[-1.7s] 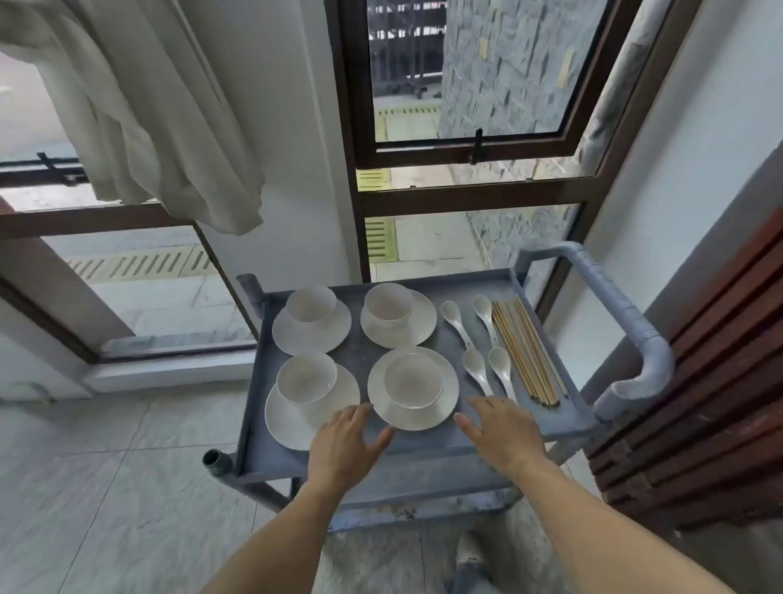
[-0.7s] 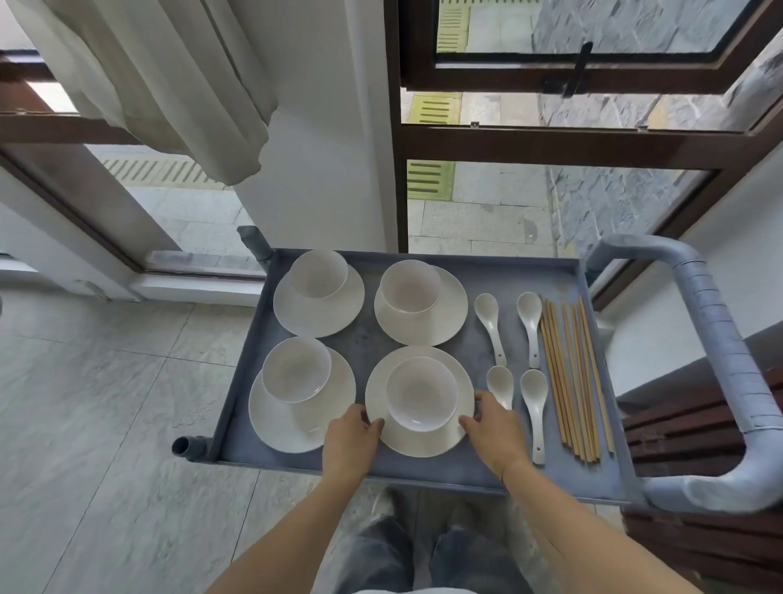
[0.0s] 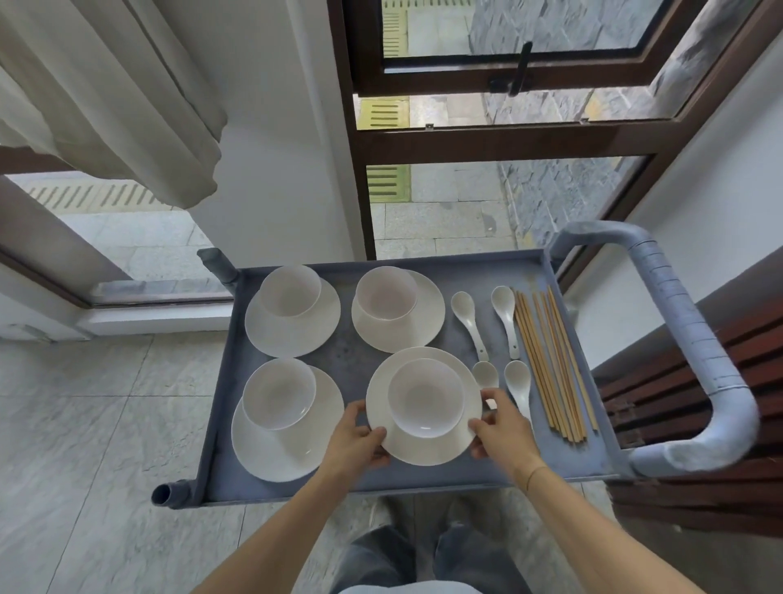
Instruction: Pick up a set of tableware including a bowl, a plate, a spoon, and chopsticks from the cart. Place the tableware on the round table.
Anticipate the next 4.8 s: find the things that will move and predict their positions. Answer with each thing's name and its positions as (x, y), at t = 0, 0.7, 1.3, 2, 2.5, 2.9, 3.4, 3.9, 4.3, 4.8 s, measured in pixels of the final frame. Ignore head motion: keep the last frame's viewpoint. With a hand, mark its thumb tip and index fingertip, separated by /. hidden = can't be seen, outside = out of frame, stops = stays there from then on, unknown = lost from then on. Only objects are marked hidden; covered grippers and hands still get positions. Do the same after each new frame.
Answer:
white plate with bowl: (425, 404) (428, 397) (424, 380) (417, 372) (410, 370) (406, 373) (398, 371) (384, 373) (347, 419) (238, 585)
white ceramic spoon: (520, 387) (520, 387) (530, 372) (541, 353) (541, 349) (524, 340) (527, 343) (470, 332) (417, 339) (280, 436)
pair of wooden chopsticks: hidden hidden (534, 346) (534, 346) (534, 346) (536, 340) (537, 341) (448, 310) (399, 340) (248, 470)
left hand: (386, 429)/(374, 408) (390, 416)/(378, 391) (387, 399)/(376, 374) (381, 392)/(370, 368) (374, 391)/(364, 366) (368, 394)/(359, 371) (358, 392)/(351, 370) (340, 399)/(334, 376) (306, 464)/(292, 444) outside
right hand: (474, 421)/(476, 397) (525, 406)/(538, 418) (537, 395)/(544, 400) (528, 374)/(543, 384) (531, 372)/(544, 379) (526, 367)/(537, 370) (542, 361)/(544, 372) (453, 344)/(450, 364) (400, 378)/(403, 380) (276, 499)/(281, 497)

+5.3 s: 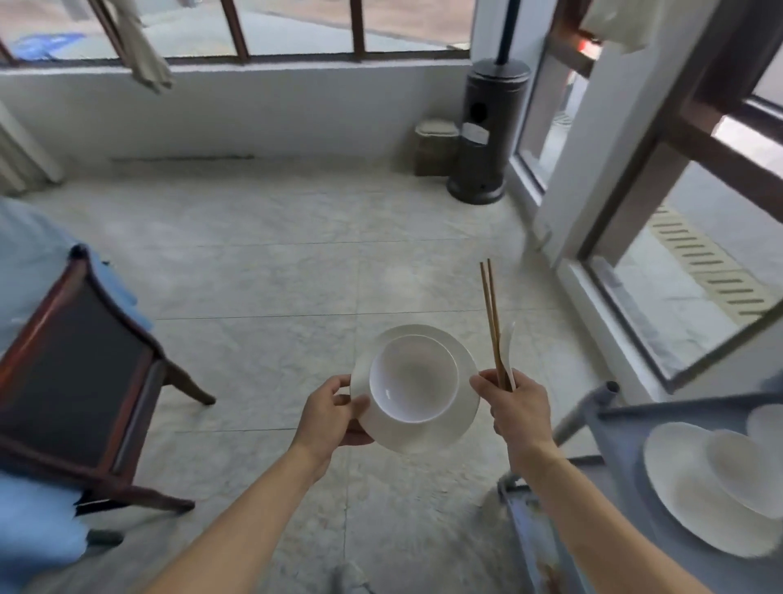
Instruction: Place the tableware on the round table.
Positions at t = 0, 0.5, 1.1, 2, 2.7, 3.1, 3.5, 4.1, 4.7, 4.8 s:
white plate with bowl: (415, 387) (259, 344) (168, 279) (18, 255) outside outside outside outside outside outside
white ceramic spoon: (509, 353) (337, 292) (224, 225) (61, 202) outside outside outside outside outside outside
pair of wooden chopsticks: (495, 337) (311, 289) (197, 215) (23, 187) outside outside outside outside outside outside
left hand: (364, 398)/(366, 384) (210, 364)/(208, 352) (130, 306)/(124, 296) outside outside outside outside outside outside outside
right hand: (473, 379)/(478, 380) (308, 323)/(312, 324) (210, 252)/(211, 252) (55, 224)/(57, 224) outside outside outside outside outside outside

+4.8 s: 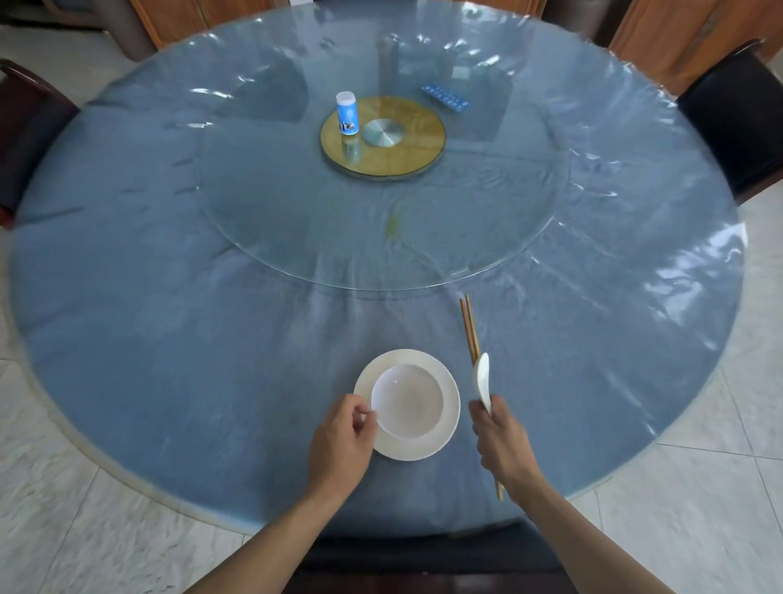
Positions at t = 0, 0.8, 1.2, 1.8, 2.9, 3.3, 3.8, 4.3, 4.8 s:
white ceramic spoon: (483, 380) (415, 412) (406, 413) (400, 414) (410, 412) stops
pair of wooden chopsticks: (477, 370) (460, 405) (464, 399) (451, 400) (464, 428) (448, 419) (444, 413) stops
left hand: (373, 414)/(368, 417) (418, 426)/(426, 439) (422, 429)/(430, 441) (421, 432)/(431, 451) (476, 487)/(474, 508) (456, 472)/(456, 491) (452, 469)/(450, 479) (444, 459)/(451, 473) (430, 465)/(428, 470)
right hand: (473, 403)/(482, 424) (448, 438)/(454, 457) (432, 431)/(437, 445) (430, 429)/(431, 443) (461, 445)/(451, 444) (454, 459)/(447, 468) (445, 454)/(449, 457) (445, 448)/(450, 453) (469, 450)/(470, 450)

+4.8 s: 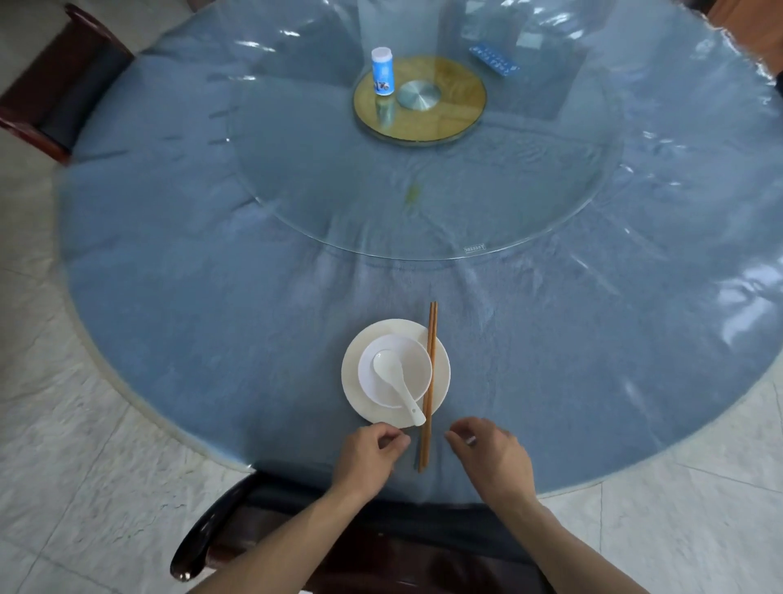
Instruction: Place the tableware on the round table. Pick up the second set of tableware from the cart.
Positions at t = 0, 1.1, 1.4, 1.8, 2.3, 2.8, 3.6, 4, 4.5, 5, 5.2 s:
left hand: (407, 435)/(405, 440) outside outside outside unknown
right hand: (448, 427)/(451, 428) outside outside outside unknown

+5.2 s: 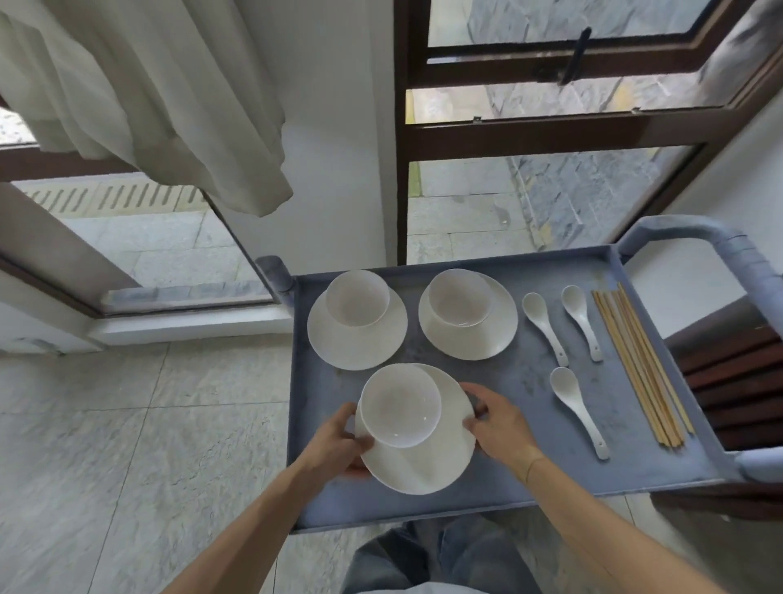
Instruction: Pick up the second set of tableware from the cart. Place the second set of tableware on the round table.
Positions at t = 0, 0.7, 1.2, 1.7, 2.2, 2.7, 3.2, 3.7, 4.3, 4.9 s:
white plate with bowl: (415, 426) (500, 413) (508, 413) (507, 400) (500, 395) (498, 393) (482, 405) (429, 465) outside outside
white ceramic spoon: (575, 403) (575, 403) (571, 385) (634, 356) (616, 354) (623, 363) (568, 364) (483, 364) (274, 589) outside
pair of wooden chopsticks: hidden (722, 350) (722, 350) (722, 350) (669, 332) (699, 348) (617, 349) (527, 407) outside hidden
left hand: (372, 442)/(371, 411) (458, 435)/(459, 411) (471, 442)/(467, 418) (466, 424)/(462, 399) (461, 413)/(454, 390) (456, 412)/(451, 389) (434, 430)/(430, 402) (393, 521)/(379, 501) outside outside
right hand: (471, 419)/(454, 388) (580, 391)/(587, 384) (585, 403)/(593, 396) (631, 375)/(648, 382) (628, 378)/(639, 383) (636, 381)/(641, 393) (532, 383)/(537, 381) (457, 410)/(462, 406) outside outside

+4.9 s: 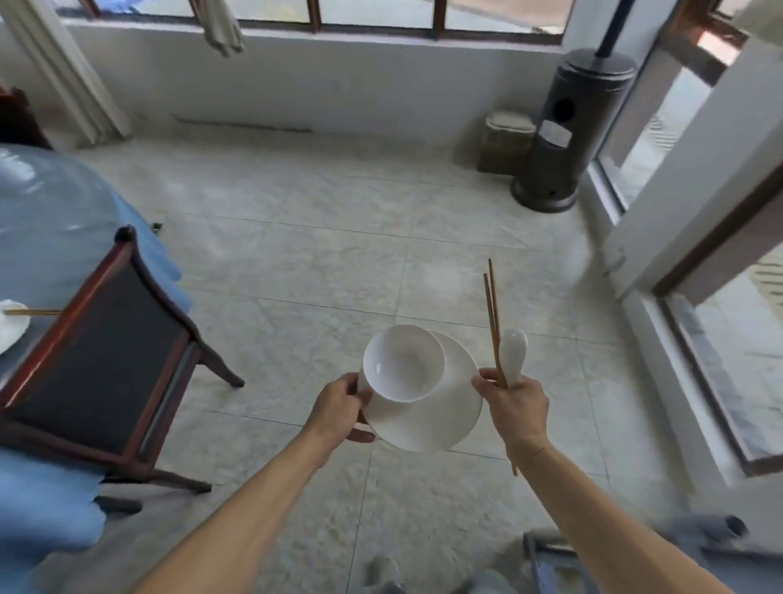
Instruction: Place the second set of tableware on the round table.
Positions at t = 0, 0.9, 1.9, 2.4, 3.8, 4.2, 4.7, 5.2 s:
white plate with bowl: (421, 388) (329, 237) (207, 156) (175, 129) (56, 77) (15, 67) outside outside
white ceramic spoon: (513, 356) (379, 193) (245, 118) (204, 93) (78, 47) (25, 36) outside outside
pair of wooden chopsticks: (497, 345) (358, 164) (213, 94) (179, 67) (51, 25) (3, 11) outside outside
left hand: (362, 384)/(374, 379) (294, 253)/(299, 250) (176, 170)/(181, 165) (148, 142)/(150, 139) (31, 88)/(32, 84) outside outside outside
right hand: (470, 371)/(473, 366) (362, 217)/(362, 212) (234, 139)/(234, 137) (196, 110)/(195, 106) (72, 63)/(71, 61) (25, 52)/(24, 48) outside outside

